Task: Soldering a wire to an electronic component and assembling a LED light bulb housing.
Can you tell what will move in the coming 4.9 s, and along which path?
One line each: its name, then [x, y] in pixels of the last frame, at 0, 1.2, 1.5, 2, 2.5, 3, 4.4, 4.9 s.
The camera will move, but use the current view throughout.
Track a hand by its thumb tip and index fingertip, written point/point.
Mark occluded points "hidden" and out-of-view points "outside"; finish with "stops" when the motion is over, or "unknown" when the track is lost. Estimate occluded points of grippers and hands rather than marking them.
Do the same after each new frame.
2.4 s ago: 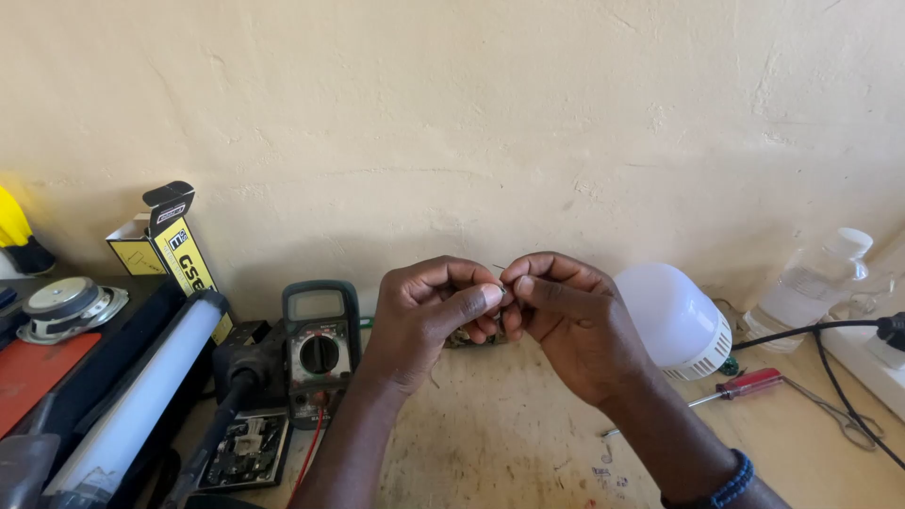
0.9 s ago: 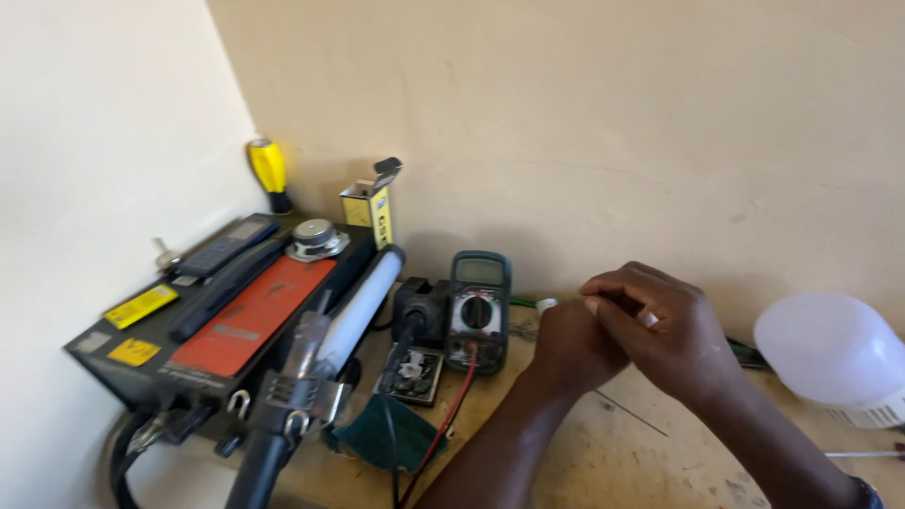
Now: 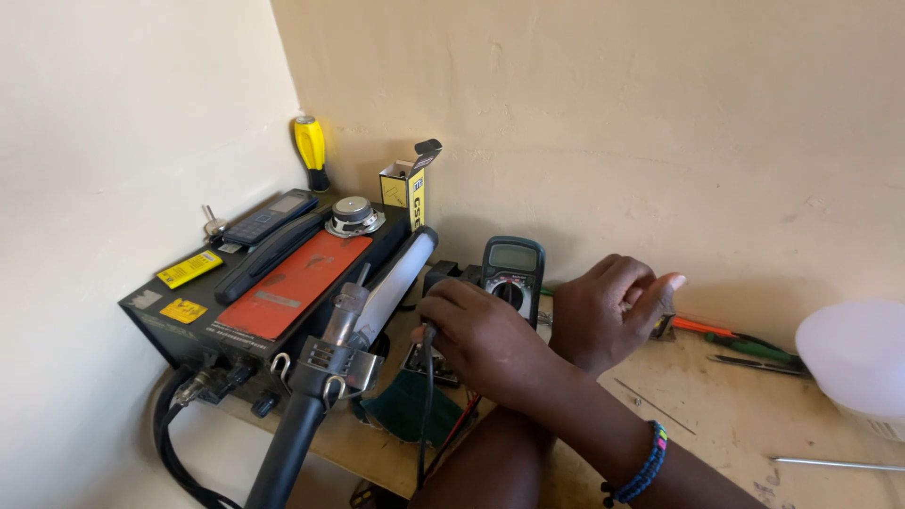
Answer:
black soldering iron: [428, 328] [765, 317] [771, 319] [797, 311] [783, 295] [770, 293] [797, 271] [896, 267]
dark sandpaper piece: hidden hidden hidden hidden hidden hidden [673, 298] [743, 341]
tiny electronic component with wire leads: [666, 293] hidden hidden [646, 322] hidden hidden hidden hidden
left hand: [678, 281]/[649, 291] [641, 392]/[652, 388] [648, 403]/[653, 397] [647, 334]/[646, 325] [663, 393]/[676, 386] [607, 353]/[604, 366] [625, 284]/[604, 293] [690, 321]/[688, 320]
right hand: [427, 328]/[412, 310] [795, 271]/[782, 273] [795, 273]/[778, 278] [860, 264]/[832, 270] [815, 267]/[810, 278] [779, 275]/[802, 286] [827, 253]/[834, 265] [899, 241]/outside

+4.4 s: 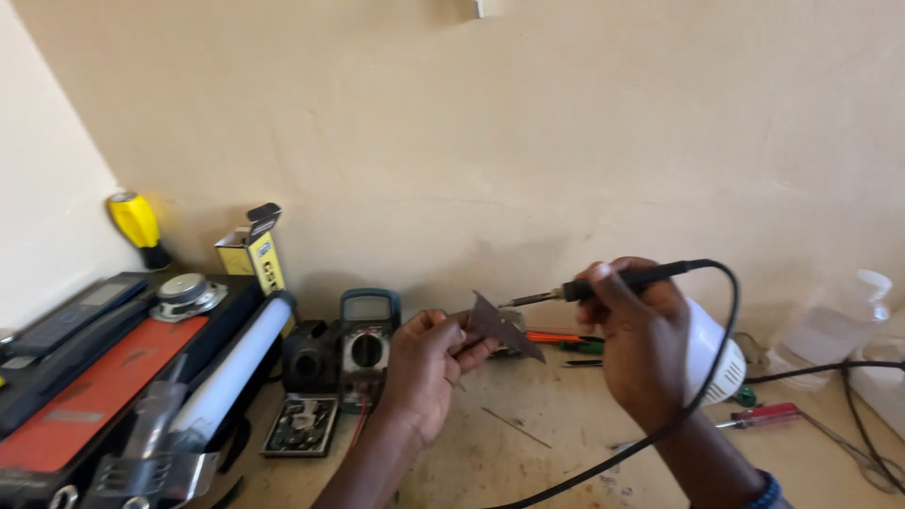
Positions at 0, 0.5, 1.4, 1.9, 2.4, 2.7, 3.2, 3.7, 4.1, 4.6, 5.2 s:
black soldering iron: [594, 286] [654, 272] [672, 270] [622, 276] [590, 288] [576, 290] [608, 279] [628, 279] [617, 275] [615, 287] [631, 301]
dark sandpaper piece: [502, 328] [568, 354] [582, 373] [492, 303] [474, 296] [477, 293] [528, 272] [536, 280] [495, 292] [481, 364] [457, 389]
left hand: [463, 322]/[443, 335] [525, 345]/[525, 343] [576, 347]/[552, 306] [488, 289]/[454, 277] [449, 289]/[461, 276] [456, 290]/[465, 274] [527, 312]/[557, 277] [531, 322]/[561, 278] [484, 288]/[489, 264] [486, 356]/[487, 320] [524, 415]/[532, 415]
right hand: [600, 271]/[608, 280] [641, 255]/[657, 262] [657, 250]/[673, 254] [622, 260]/[635, 265] [575, 274]/[591, 280] [555, 281]/[573, 282] [592, 263]/[608, 271] [624, 257]/[638, 267] [606, 262]/[622, 268] [602, 277]/[621, 273] [617, 293]/[628, 297]

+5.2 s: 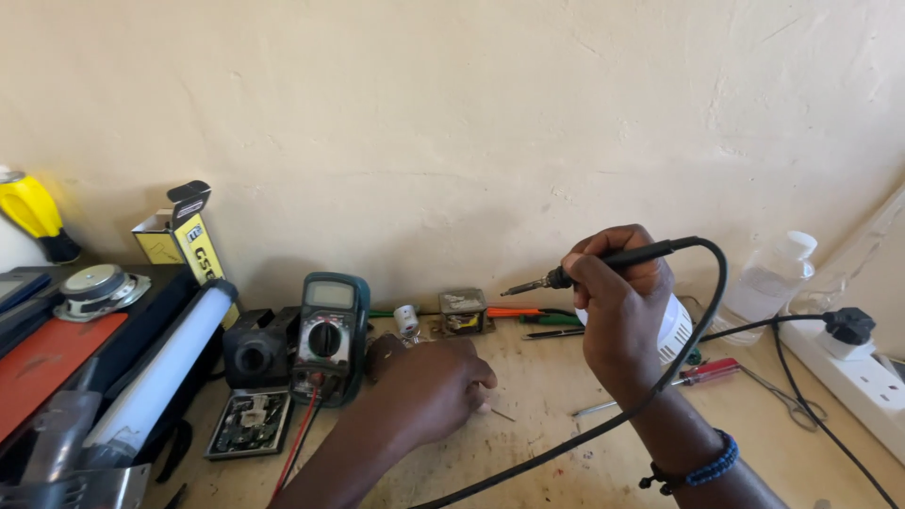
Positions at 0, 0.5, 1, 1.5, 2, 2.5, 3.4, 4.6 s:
black soldering iron: [587, 269] [589, 266] [563, 282] [553, 285] [549, 288] [548, 289] [546, 289] [566, 278]
tiny electronic component with wire leads: hidden hidden [469, 297] [468, 312] [475, 325] [478, 328] [480, 333] [461, 295]
left hand: [484, 390]/[491, 389] [482, 325]/[486, 322] [462, 296]/[469, 279] [479, 331]/[482, 301] [482, 346]/[485, 316] [489, 355]/[491, 320] [493, 361]/[495, 323] [469, 306]/[470, 292]
right hand: [572, 261]/[584, 264] [576, 255]/[589, 253] [544, 272]/[556, 273] [537, 279]/[547, 280] [533, 280]/[543, 283] [531, 280]/[542, 283] [530, 281]/[543, 284] [552, 265]/[569, 269]

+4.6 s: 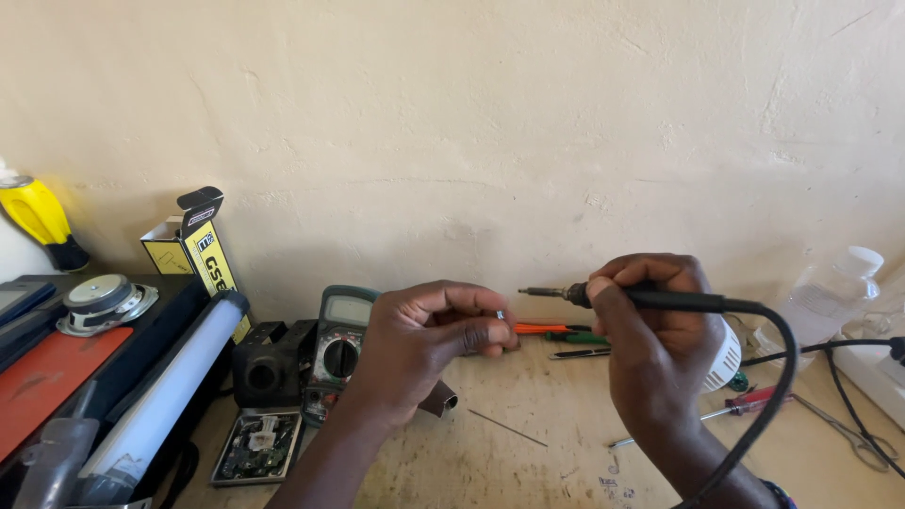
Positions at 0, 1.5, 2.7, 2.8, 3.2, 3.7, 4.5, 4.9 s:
black soldering iron: [617, 297] [585, 348] [581, 353] [581, 354] [579, 355] [584, 351] [578, 356] [583, 350]
tiny electronic component with wire leads: [501, 315] [477, 288] stops
left hand: [506, 327]/[506, 311] [480, 294]/[481, 284] stops
right hand: [600, 282]/[621, 287] [556, 336]/[581, 333] [548, 344]/[569, 342] [548, 344]/[569, 342] [549, 349]/[565, 344] [553, 339]/[576, 341] [547, 343]/[568, 348] [554, 335]/[574, 337]

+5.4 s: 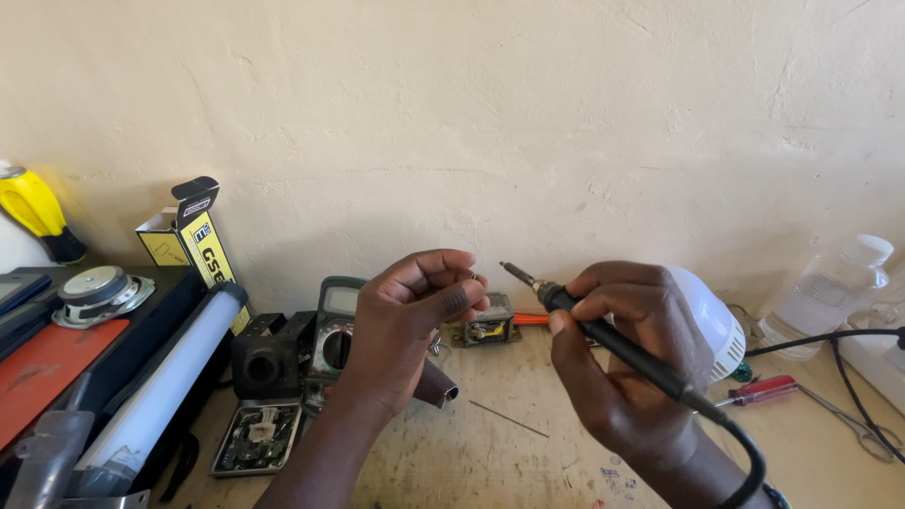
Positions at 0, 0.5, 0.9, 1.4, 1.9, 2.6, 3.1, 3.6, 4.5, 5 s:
black soldering iron: [591, 325] [583, 286] [574, 273] [557, 285] [553, 286] [555, 288] [555, 287] [636, 267] [599, 315] [591, 320]
tiny electronic component with wire leads: [474, 276] [480, 284] [510, 312] [516, 307] [513, 317] [515, 320] [514, 318] [495, 301] [488, 312] [488, 317]
left hand: [472, 285]/[473, 264] [479, 295]/[487, 277] [498, 311]/[512, 301] [501, 305]/[525, 319] [508, 314]/[512, 320] [510, 311]/[518, 324] [506, 309]/[517, 322] [489, 301]/[495, 311] [452, 334]/[488, 317] [450, 339]/[487, 322]
right hand: [562, 307]/[583, 313] [557, 306]/[563, 270] [559, 293]/[538, 279] [524, 316]/[524, 283] [518, 320]/[517, 292] [526, 320]/[519, 290] [522, 321]/[518, 286] [647, 258]/[608, 250] [593, 323]/[571, 324] [586, 326]/[563, 325]

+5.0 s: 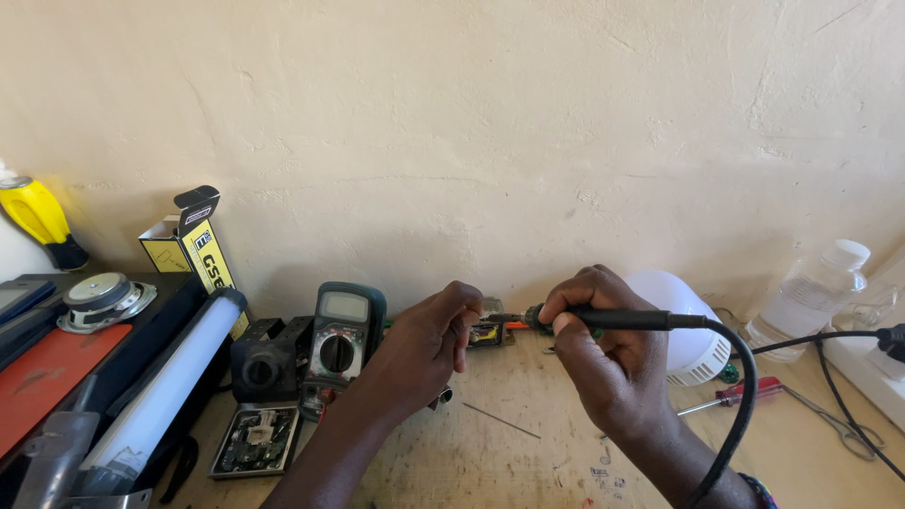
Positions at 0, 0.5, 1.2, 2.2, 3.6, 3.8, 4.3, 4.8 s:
left hand: [443, 338]/[479, 322] [460, 330]/[473, 328] [473, 316]/[477, 328] [474, 315]/[482, 323] [477, 316]/[484, 327] [476, 315]/[483, 330] [479, 321]/[487, 328] [474, 314]/[483, 318]

